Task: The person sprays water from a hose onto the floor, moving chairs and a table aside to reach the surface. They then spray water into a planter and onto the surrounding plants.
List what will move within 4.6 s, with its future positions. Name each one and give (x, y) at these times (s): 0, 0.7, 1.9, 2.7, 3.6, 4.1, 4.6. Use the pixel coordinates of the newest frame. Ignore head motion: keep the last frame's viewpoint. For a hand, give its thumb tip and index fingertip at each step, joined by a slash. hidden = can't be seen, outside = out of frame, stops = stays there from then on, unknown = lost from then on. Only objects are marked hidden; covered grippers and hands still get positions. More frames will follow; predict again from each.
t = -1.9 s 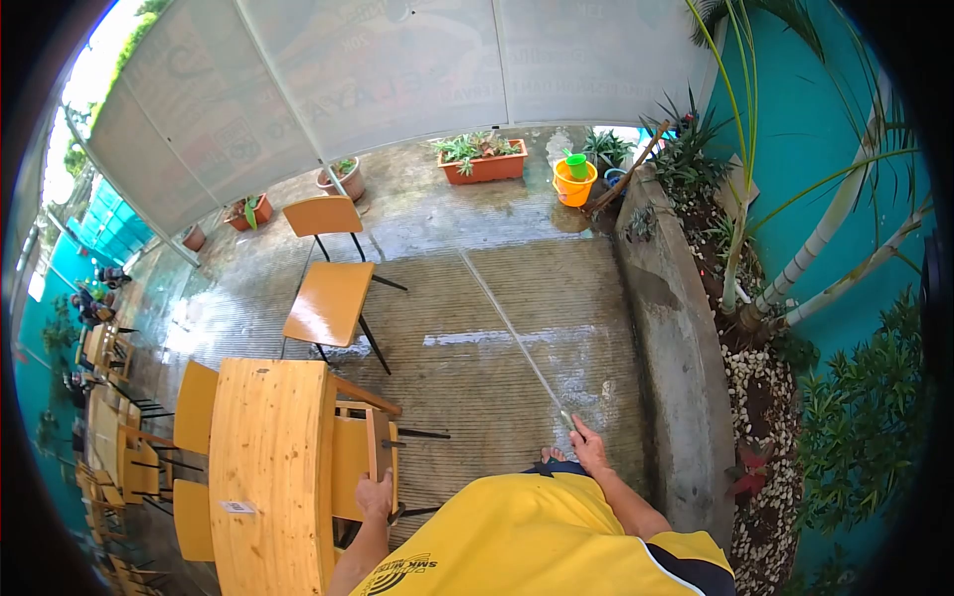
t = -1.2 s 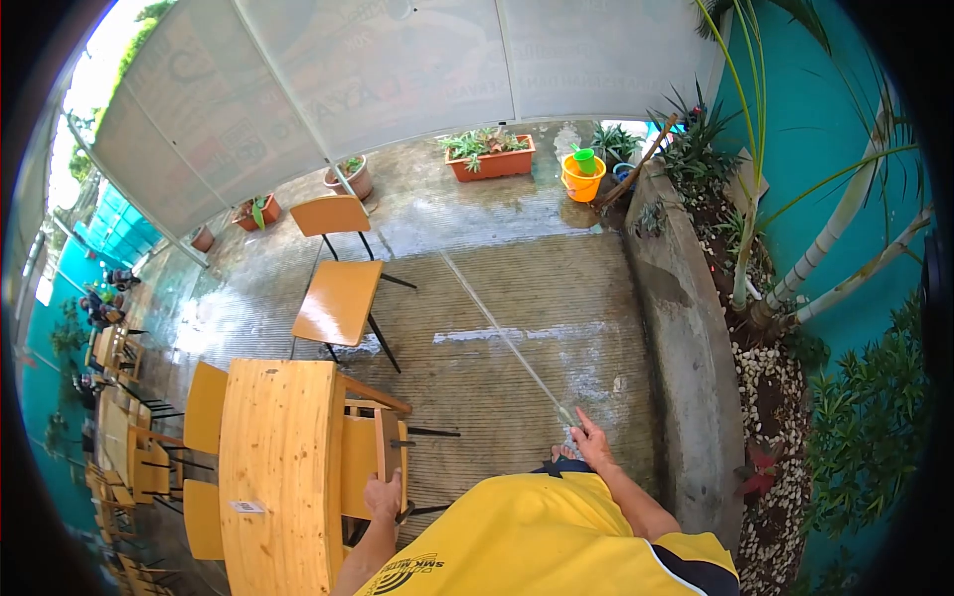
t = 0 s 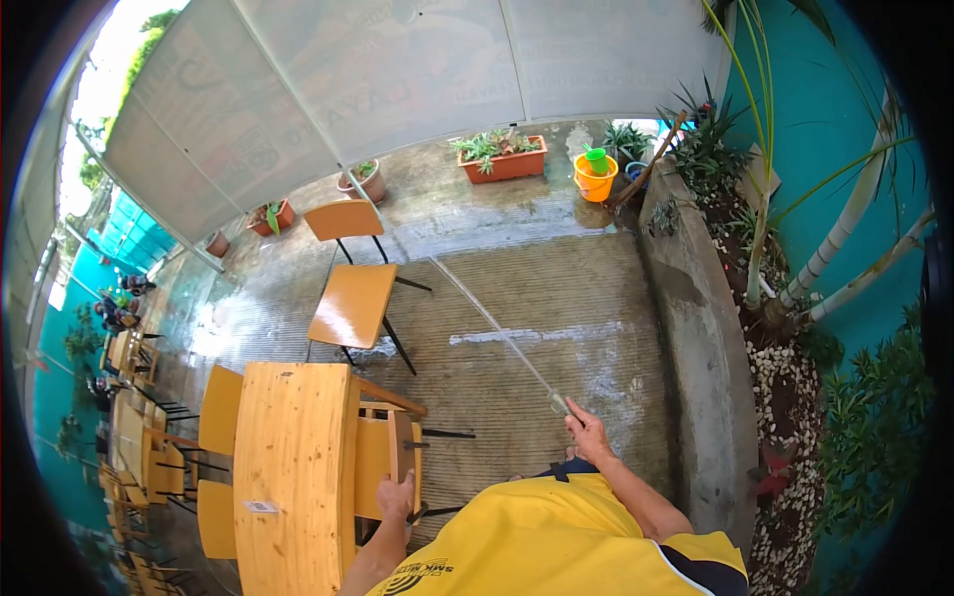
green water hose: (560, 407) (571, 401) (589, 415) (593, 410) (590, 397) stops
right hand: (566, 420)/(567, 399) (572, 416)/(575, 393) (589, 428)/(595, 408) (591, 424)/(599, 404) (588, 413)/(596, 391) stops

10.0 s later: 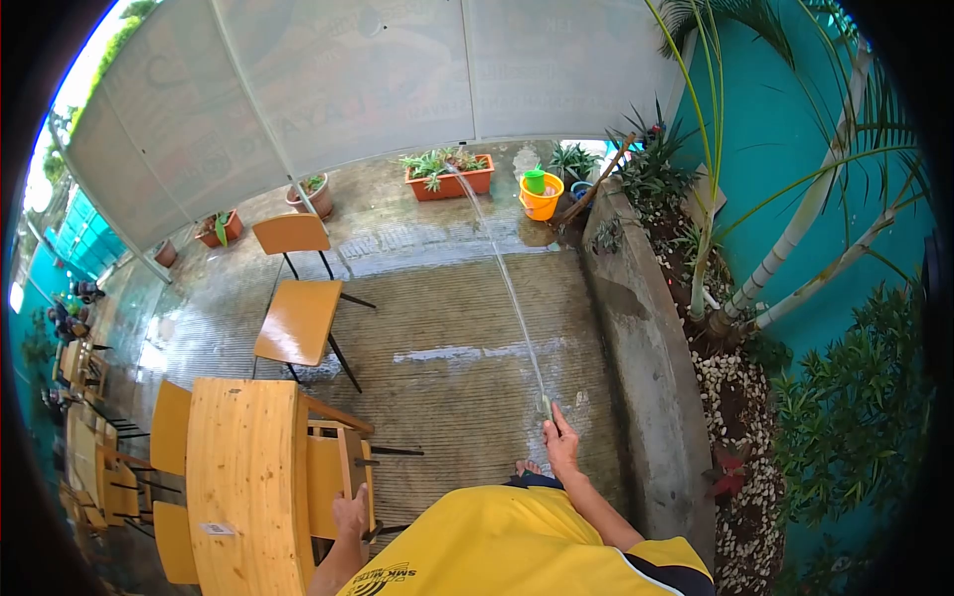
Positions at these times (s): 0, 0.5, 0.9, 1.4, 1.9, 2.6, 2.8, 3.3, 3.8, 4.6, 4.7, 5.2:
green water hose: (547, 410) (556, 406) (553, 407) (541, 413) (538, 412) (553, 406) (547, 407) (542, 410) (554, 407) (546, 410) (569, 404) (579, 404)
right hand: (546, 423)/(555, 404) (552, 420)/(561, 402) (551, 421)/(560, 402) (541, 426)/(548, 406) (538, 427)/(545, 407) (552, 423)/(561, 402) (547, 423)/(554, 401) (542, 426)/(548, 404) (551, 422)/(560, 403) (545, 423)/(552, 404) (562, 419)/(575, 402) (569, 420)/(584, 403)

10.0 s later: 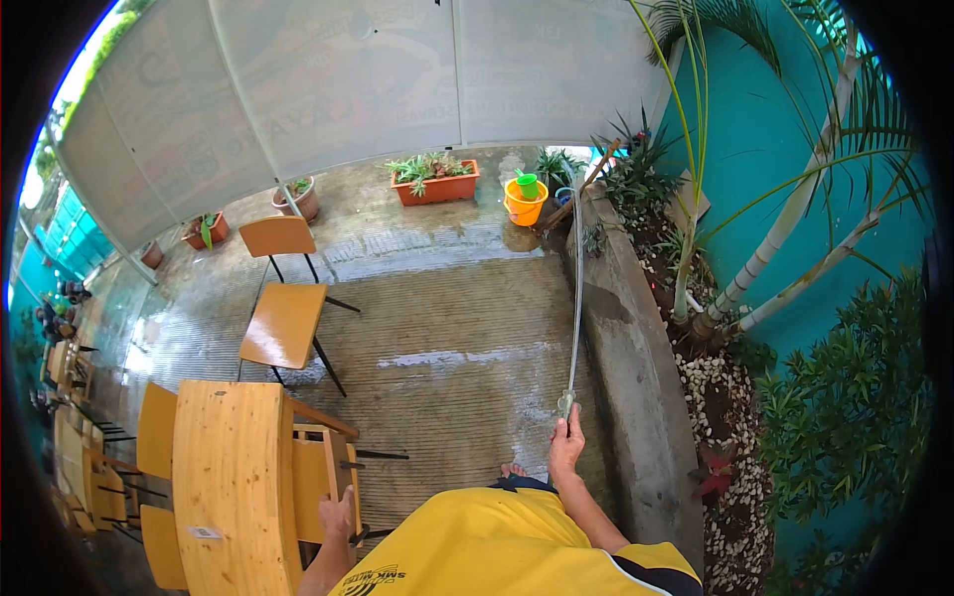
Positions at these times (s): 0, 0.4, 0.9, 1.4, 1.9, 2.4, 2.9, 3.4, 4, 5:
green water hose: (569, 405) (570, 405) (567, 406) (567, 405) (565, 404) (562, 406) (570, 406) (547, 410) (540, 412) (531, 412)
right hand: (560, 420)/(575, 404) (561, 420)/(576, 405) (558, 420)/(572, 404) (559, 421)/(573, 404) (557, 420)/(570, 404) (554, 421)/(568, 404) (560, 420)/(576, 404) (544, 423)/(555, 405) (538, 425)/(548, 406) (530, 427)/(538, 407)

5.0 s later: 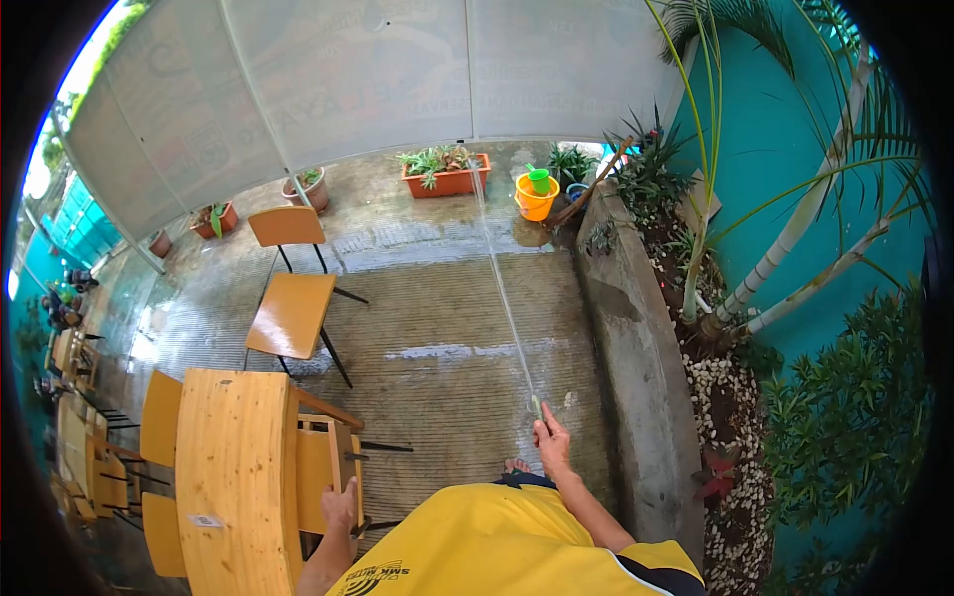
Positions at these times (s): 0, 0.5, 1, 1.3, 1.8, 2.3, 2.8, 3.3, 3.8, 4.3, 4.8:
green water hose: (538, 408) (529, 412) (524, 414) (513, 420) (513, 419) (513, 418) (517, 416) (522, 416) (513, 420) (517, 415) (524, 413)
right hand: (536, 422)/(545, 403) (528, 425)/(535, 406) (523, 428)/(528, 408) (516, 434)/(517, 414) (514, 435)/(516, 415) (514, 432)/(516, 412) (518, 430)/(522, 411) (522, 429)/(527, 409) (515, 433)/(518, 412) (519, 430)/(523, 410) (526, 427)/(531, 407)

